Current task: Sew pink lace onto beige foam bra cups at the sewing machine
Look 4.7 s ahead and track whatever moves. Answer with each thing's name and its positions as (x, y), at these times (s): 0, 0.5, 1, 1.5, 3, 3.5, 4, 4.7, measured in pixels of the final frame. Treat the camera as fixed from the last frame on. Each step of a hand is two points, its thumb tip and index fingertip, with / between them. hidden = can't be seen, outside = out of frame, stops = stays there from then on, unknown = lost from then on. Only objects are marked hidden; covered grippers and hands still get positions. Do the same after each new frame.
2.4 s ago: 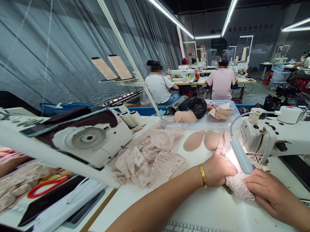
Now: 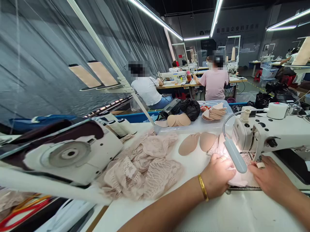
pink lace-covered bra cup: (240, 177) (242, 178) (240, 178) (238, 176) (234, 169) (226, 154) (222, 141) (234, 174)
left hand: (226, 180)/(230, 178) (226, 175)/(232, 178) (223, 176)/(228, 177) (224, 175)/(226, 176) (233, 179)/(230, 180) (229, 163)/(227, 165) (218, 131)/(218, 134) (230, 182)/(229, 182)
right hand: (257, 170)/(250, 173) (254, 172)/(238, 163) (255, 171)/(236, 161) (256, 170)/(248, 170) (251, 179)/(244, 182) (249, 173)/(240, 173) (249, 172)/(240, 171) (246, 178)/(239, 178)

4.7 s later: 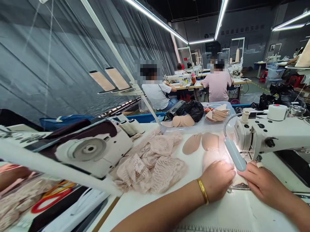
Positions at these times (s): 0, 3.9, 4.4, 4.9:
pile of pink lace pieces: (151, 164) (153, 159) (130, 164) (131, 170)
left hand: (231, 181)/(230, 181) (147, 157)/(142, 152) (110, 121)/(107, 116) (191, 162)/(191, 150)
right hand: (247, 178)/(240, 178) (164, 225)/(160, 220) unknown

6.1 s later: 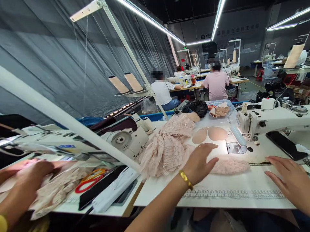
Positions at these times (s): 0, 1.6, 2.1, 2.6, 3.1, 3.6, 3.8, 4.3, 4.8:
pink lace piece: (230, 166) (233, 181) (234, 190) (225, 173) (216, 152) (215, 151) (216, 151) (216, 147) (216, 143)
beige foam bra cup: (200, 135) hidden (230, 170) (231, 160) (235, 162) (237, 161) stops
right hand: (268, 173)/(265, 161) (240, 156)/(240, 166) (242, 161)/(238, 165) (244, 158)/(239, 157) (243, 158)/(234, 160) (249, 160)/(239, 162) (249, 160)/(240, 163) (248, 157)/(241, 158) (248, 155)/(245, 159)

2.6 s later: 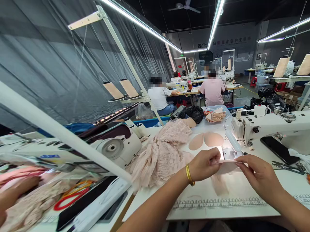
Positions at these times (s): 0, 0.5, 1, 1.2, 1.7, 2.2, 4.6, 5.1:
pink lace piece: (221, 180) (212, 158) (211, 158) (212, 158) (212, 154) (213, 149) (218, 179) (218, 174)
beige foam bra cup: (228, 166) (231, 166) (232, 162) (233, 162) (234, 163) (234, 162) (234, 184) (234, 183)
left hand: (218, 167)/(217, 165) (228, 169)/(227, 171) (231, 167)/(228, 169) (232, 167)/(229, 169) (234, 164)/(231, 164) (233, 159)/(233, 160) (213, 162)/(228, 171) (223, 169)/(228, 167)
right hand: (239, 164)/(235, 163) (239, 164)/(230, 166) (245, 166)/(236, 169) (245, 166)/(236, 170) (244, 163)/(237, 164) (244, 161)/(241, 165) unknown

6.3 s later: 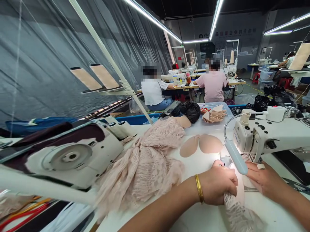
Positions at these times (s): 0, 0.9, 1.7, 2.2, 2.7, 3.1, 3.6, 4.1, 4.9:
pink lace piece: (240, 214) (240, 209) (242, 195) (243, 182) (243, 180) (235, 182) (240, 181) stops
beige foam bra cup: (239, 187) (235, 178) (234, 176) (234, 168) (234, 167) (235, 178) (238, 174) stops
left hand: (232, 201)/(231, 202) (227, 188)/(228, 191) (221, 174)/(224, 180) (232, 171)/(231, 175) unknown
right hand: (247, 175)/(235, 172) (252, 174)/(239, 174) (251, 185)/(242, 187) (255, 172)/(244, 169) (257, 170)/(246, 166) (248, 178)/(237, 175) (253, 174)/(238, 167) (252, 172)/(238, 165) (252, 168)/(245, 167)

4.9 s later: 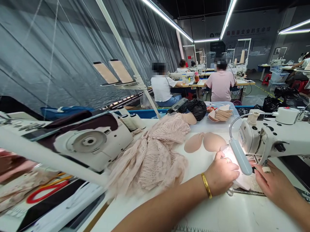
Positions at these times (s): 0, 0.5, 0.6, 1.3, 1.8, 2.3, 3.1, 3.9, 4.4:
pink lace piece: (243, 180) (235, 167) (235, 167) (232, 155) stops
beige foam bra cup: (241, 175) (234, 163) (234, 163) (231, 151) (230, 154) stops
pink lace piece: (179, 168) (179, 168) (179, 168) (179, 168) (170, 189) (198, 179) (228, 216) (212, 229) (213, 209)
left hand: (230, 178)/(234, 178) (240, 193)/(238, 191) (240, 195)/(239, 193) (234, 170)/(236, 172) (177, 171)/(180, 162) (187, 195)/(197, 194) (213, 205)/(216, 198) (211, 179)/(206, 174) (211, 143)/(215, 138)
right hand: (256, 171)/(249, 169) (258, 186)/(251, 192) (257, 186)/(252, 192) (255, 176)/(246, 176) unknown

